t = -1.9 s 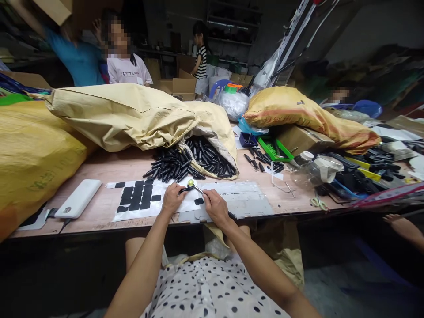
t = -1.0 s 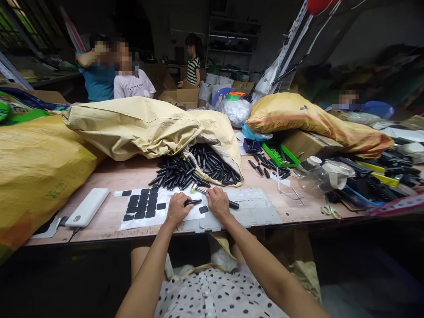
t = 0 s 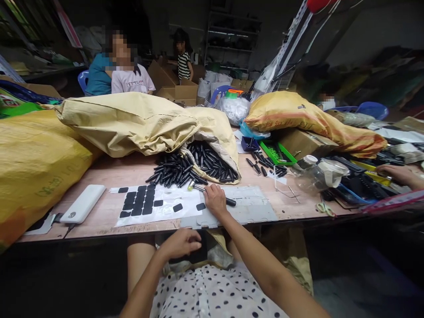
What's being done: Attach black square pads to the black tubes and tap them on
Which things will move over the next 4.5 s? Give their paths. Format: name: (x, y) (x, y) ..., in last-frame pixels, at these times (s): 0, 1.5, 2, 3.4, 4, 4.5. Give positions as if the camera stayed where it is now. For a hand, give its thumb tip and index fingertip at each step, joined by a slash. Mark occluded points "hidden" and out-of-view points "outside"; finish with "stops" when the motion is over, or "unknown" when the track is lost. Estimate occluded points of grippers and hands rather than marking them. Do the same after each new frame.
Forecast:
small mallet with yellow head and black handle: (213, 193) (215, 198) (213, 205) (212, 194) stops
left hand: (196, 241)/(200, 239) (186, 198)/(187, 195) (185, 196)/(186, 194) (190, 207)/(191, 205) (187, 249)/(192, 243) (168, 184)/(171, 183)

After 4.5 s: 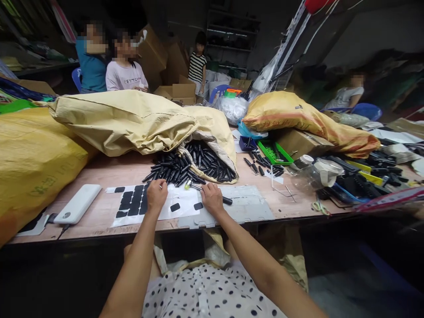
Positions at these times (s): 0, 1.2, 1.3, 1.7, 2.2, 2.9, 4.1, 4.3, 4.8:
small mallet with yellow head and black handle: (209, 193) (209, 193) (209, 193) (208, 200) (204, 206) (210, 195) stops
left hand: (165, 184)/(169, 183) (181, 197)/(183, 194) (181, 197)/(183, 194) (181, 197)/(183, 194) (182, 197)/(183, 195) (182, 203)/(183, 199) (193, 229)/(195, 229) (175, 190)/(175, 187) (162, 189)/(161, 187)
right hand: (201, 190)/(200, 189) (201, 190)/(199, 189) (202, 190)/(200, 189) (202, 196)/(198, 195) (196, 200)/(192, 200) (202, 192)/(201, 192) stops

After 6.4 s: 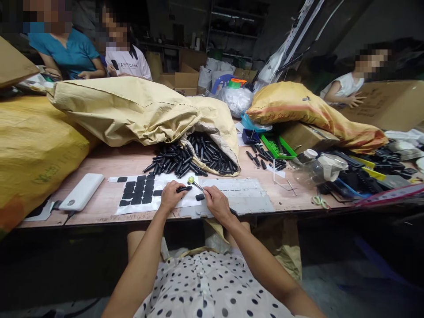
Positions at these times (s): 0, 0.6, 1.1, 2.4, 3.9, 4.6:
small mallet with yellow head and black handle: (213, 196) (209, 197) (213, 187) (211, 186) (212, 195) (213, 189)
black tube: hidden hidden hidden (150, 167) (184, 187) (185, 189)
left hand: (184, 191)/(186, 188) (185, 191)/(186, 189) (186, 192)/(187, 189) (150, 167)/(151, 165) (184, 189)/(186, 185) (185, 191)/(186, 188)
right hand: (204, 192)/(200, 190) (200, 191)/(196, 190) (204, 184)/(202, 183) (202, 183)/(201, 183) (202, 190)/(198, 189) (205, 185)/(203, 184)

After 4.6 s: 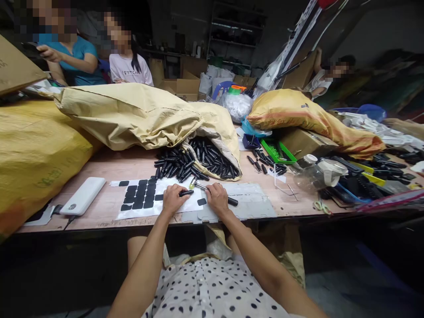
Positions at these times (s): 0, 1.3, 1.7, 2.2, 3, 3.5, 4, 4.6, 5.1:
small mallet with yellow head and black handle: (215, 193) (214, 192) (214, 193) (213, 192) (214, 194) (216, 204) (209, 204) (214, 192) (213, 192)
black tube: hidden hidden hidden (156, 173) (188, 194) (188, 192) (189, 193) (190, 195) hidden
left hand: (186, 195)/(187, 192) (188, 243)/(192, 237) (166, 181)/(168, 181) (157, 174)/(155, 174) (186, 196)/(187, 192) (186, 194)/(188, 191) (187, 195)/(187, 194) (189, 198)/(189, 195) (190, 245)/(193, 240)
right hand: (206, 189)/(204, 188) (205, 190)/(204, 189) (205, 190)/(204, 189) (204, 190)/(203, 189) (206, 190)/(204, 188) (207, 197)/(203, 196) (200, 199)/(196, 198) (205, 189)/(204, 189) (205, 189)/(204, 189)

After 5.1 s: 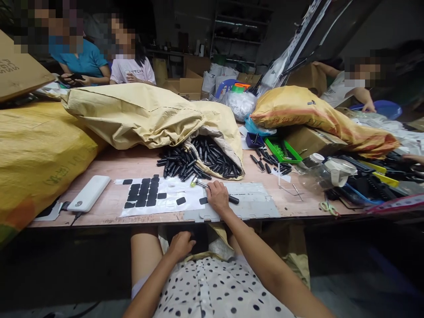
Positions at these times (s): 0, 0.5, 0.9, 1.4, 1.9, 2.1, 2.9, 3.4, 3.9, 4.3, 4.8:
small mallet with yellow head and black handle: (215, 192) (216, 191) (216, 192) (215, 191) (215, 192) (215, 191) (217, 200) (212, 204) (217, 193) stops
black tube: hidden hidden hidden (159, 175) (156, 175) (181, 185) (192, 192) (192, 192) (192, 196) (194, 199) hidden
left hand: (192, 244)/(195, 239) (194, 246)/(198, 237) (174, 182)/(177, 181) (161, 178)/(160, 176) (159, 176)/(157, 176) (179, 187)/(179, 184) (190, 194)/(192, 190) (190, 194)/(191, 193) (190, 198)/(192, 195) (194, 201)/(194, 199) (193, 243)/(194, 242)
right hand: (207, 188)/(206, 188) (207, 188)/(206, 188) (207, 188)/(206, 187) (206, 188)/(206, 187) (206, 188)/(206, 187) (207, 186)/(206, 186) (210, 195)/(205, 192) (204, 198)/(200, 196) (209, 188)/(207, 187) stops

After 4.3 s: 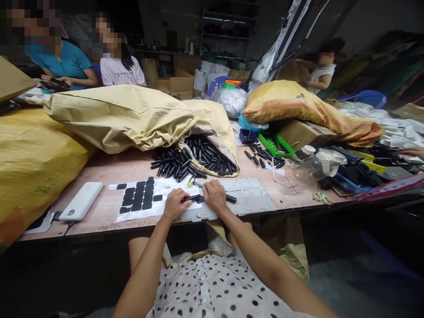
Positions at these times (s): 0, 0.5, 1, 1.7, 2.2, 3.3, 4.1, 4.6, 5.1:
black tube: hidden hidden hidden (183, 175) (186, 195) (186, 195) (181, 192) (200, 241) hidden
left hand: (191, 201)/(191, 199) (193, 243)/(194, 241) (203, 225)/(203, 228) (183, 178)/(182, 176) (185, 196)/(186, 193) (187, 197)/(187, 194) (181, 191)/(183, 194) (202, 243)/(202, 239) (193, 244)/(197, 237)

